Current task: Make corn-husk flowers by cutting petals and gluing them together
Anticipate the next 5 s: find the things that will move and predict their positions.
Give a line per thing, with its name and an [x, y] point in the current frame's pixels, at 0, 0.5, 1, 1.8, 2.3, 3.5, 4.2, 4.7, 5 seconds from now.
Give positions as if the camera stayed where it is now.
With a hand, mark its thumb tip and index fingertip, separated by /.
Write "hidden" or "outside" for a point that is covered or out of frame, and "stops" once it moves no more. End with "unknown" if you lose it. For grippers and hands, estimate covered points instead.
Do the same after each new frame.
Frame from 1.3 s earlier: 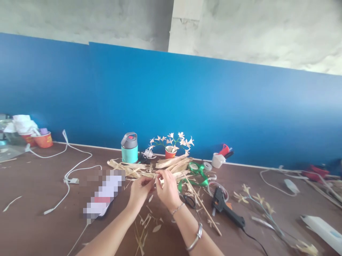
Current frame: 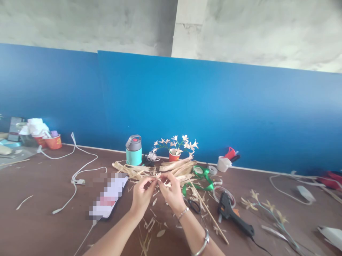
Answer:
right hand: [161, 182]/[159, 178] [161, 182]/[159, 181] [162, 181]/[160, 181] [160, 182]/[158, 183] [161, 181]/[159, 180] [165, 176]/[163, 181] [163, 178]/[163, 182] stops

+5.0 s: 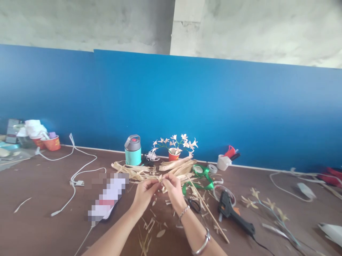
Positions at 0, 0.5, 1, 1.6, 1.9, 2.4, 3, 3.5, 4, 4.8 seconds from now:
black hot glue gun: [231, 210] [231, 210] [231, 210] [227, 206] [227, 205] [225, 196] [177, 200] stops
right hand: [163, 180]/[162, 182] [164, 181]/[162, 182] [166, 177]/[163, 176] [234, 212]/[230, 200] [237, 218]/[233, 208] [227, 205]/[225, 197] [181, 205]/[177, 201] stops

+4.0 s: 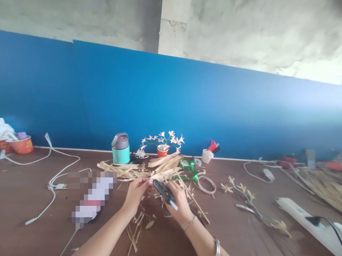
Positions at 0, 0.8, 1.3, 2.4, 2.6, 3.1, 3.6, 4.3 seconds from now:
right hand: [167, 199]/[163, 192] [168, 197]/[165, 193] [168, 198]/[165, 193] [169, 198]/[167, 196] [169, 198]/[167, 197] stops

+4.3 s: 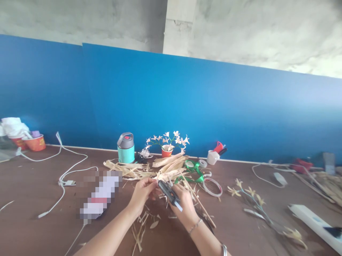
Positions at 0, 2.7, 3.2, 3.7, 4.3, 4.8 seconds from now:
small corn-husk flower: [158, 178] [149, 171] [150, 173] [152, 174] [147, 169] [147, 169]
black hot glue gun: [169, 193] [216, 198] stops
stem of corn-husk flowers: [252, 198] [251, 170] hidden hidden hidden hidden
left hand: [159, 181]/[158, 185] [151, 176]/[151, 178] [152, 177]/[150, 179] [153, 177]/[152, 179] [150, 174]/[149, 176] [148, 174]/[148, 177]
right hand: [172, 198]/[173, 200] [266, 199]/[264, 200] unknown

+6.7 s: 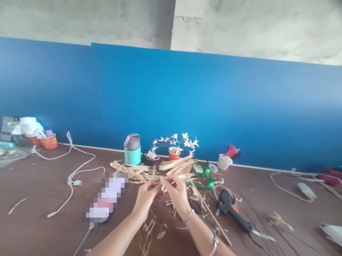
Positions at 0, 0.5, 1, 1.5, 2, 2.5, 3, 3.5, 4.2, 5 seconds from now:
small corn-husk flower: [161, 181] [161, 180] [161, 181] [160, 178] [161, 178] [160, 178] [160, 180] [159, 178] [157, 177] [155, 175]
left hand: [164, 184]/[162, 188] [163, 184]/[162, 189] [163, 184]/[162, 188] [160, 183]/[161, 184] [159, 184]/[161, 186] [158, 184]/[160, 185] [157, 183]/[159, 183] [156, 182]/[159, 183] [154, 181]/[156, 181] [153, 180]/[155, 180]
right hand: [164, 181]/[164, 182] [164, 181]/[163, 182] [165, 182]/[165, 178] [162, 181]/[161, 183] [162, 182]/[162, 185] [162, 182]/[161, 185] [162, 184]/[159, 186] [163, 184]/[157, 182] [163, 189]/[155, 180] [163, 179]/[163, 184]

